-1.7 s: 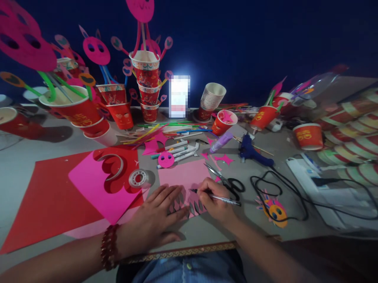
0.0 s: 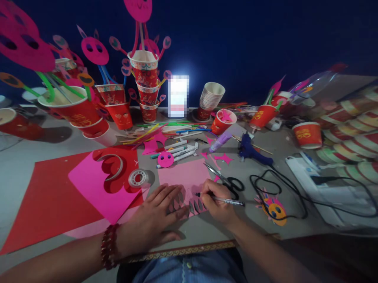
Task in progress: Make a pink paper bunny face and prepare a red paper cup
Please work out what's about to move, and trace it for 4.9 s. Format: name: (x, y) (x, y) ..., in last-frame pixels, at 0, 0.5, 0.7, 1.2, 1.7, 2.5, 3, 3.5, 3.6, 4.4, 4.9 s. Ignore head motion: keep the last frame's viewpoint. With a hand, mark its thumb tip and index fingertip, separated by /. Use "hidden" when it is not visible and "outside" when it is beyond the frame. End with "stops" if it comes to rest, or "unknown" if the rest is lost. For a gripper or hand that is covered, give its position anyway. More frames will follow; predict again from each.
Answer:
black pen with silver barrel: (224, 200) (224, 200) (224, 200) (223, 201) (224, 201) (246, 206) (254, 200) (252, 193) (251, 194) (259, 210) (255, 196)
black pen cap: (201, 141) (201, 141) (201, 141) (201, 141) (201, 141) hidden hidden hidden hidden hidden (205, 167)
left hand: (180, 236)/(190, 208) (180, 238)/(190, 208) (180, 239)/(190, 208) (180, 238)/(190, 208) (180, 238)/(190, 208) (180, 231)/(188, 207) (177, 227)/(191, 206) (161, 183)/(167, 178) (154, 167)/(160, 165) (200, 140)/(201, 141) (198, 162)/(200, 161)
right hand: (203, 192)/(207, 201) (204, 194)/(208, 204) (204, 194)/(209, 205) (204, 196)/(208, 206) (204, 196)/(208, 205) (227, 190)/(221, 180) (243, 188)/(233, 180) (238, 183)/(229, 175) (236, 185)/(228, 177) (241, 197)/(234, 192) (240, 182)/(229, 183)

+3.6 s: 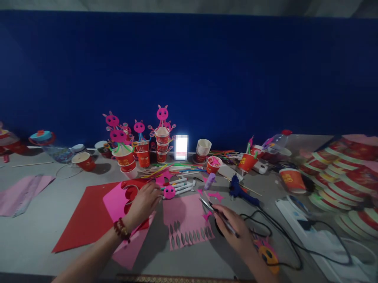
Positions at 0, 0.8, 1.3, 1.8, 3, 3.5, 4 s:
black pen with silver barrel: (227, 222) (227, 232) (219, 218) (221, 217) (210, 210) (207, 199) (204, 191)
black pen cap: hidden hidden (193, 197) (198, 206) (200, 195) (198, 189) (200, 183)
left hand: (160, 196)/(164, 195) (196, 179)/(197, 180) (190, 194)/(192, 194) (192, 203)/(195, 206) (163, 189)/(165, 189) (159, 188)/(160, 189) (156, 187)/(156, 187)
right hand: (218, 216)/(213, 209) (218, 223)/(215, 220) (212, 208)/(208, 210) (213, 208)/(209, 213) (209, 212)/(200, 200) (213, 203)/(206, 200) (208, 211)/(200, 206)

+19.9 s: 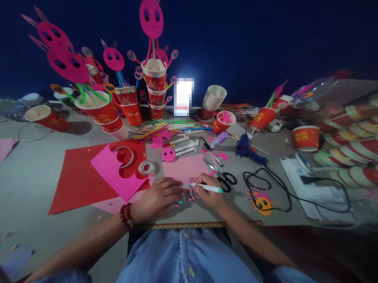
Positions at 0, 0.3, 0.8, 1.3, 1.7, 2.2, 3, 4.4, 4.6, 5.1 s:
white marker with teal end: (207, 187) (207, 187) (207, 188) (207, 188) (207, 188) (208, 188) (213, 185) (224, 210) (222, 201) (202, 165)
teal marker cap: (180, 202) (180, 202) (180, 202) (180, 202) (180, 202) (180, 202) (179, 203) (195, 206) (200, 202) (189, 165)
left hand: (180, 206)/(185, 200) (180, 206)/(185, 200) (180, 206)/(185, 199) (180, 206)/(185, 199) (180, 206)/(185, 200) (180, 206)/(185, 200) (180, 206)/(185, 200) (199, 210)/(197, 208) (199, 204)/(200, 206) (186, 169)/(184, 171)
right hand: (197, 184)/(200, 190) (197, 184)/(200, 190) (198, 185)/(201, 192) (198, 185)/(200, 191) (198, 185)/(200, 191) (198, 186)/(201, 192) (201, 181)/(202, 185) (214, 201)/(211, 210) unknown

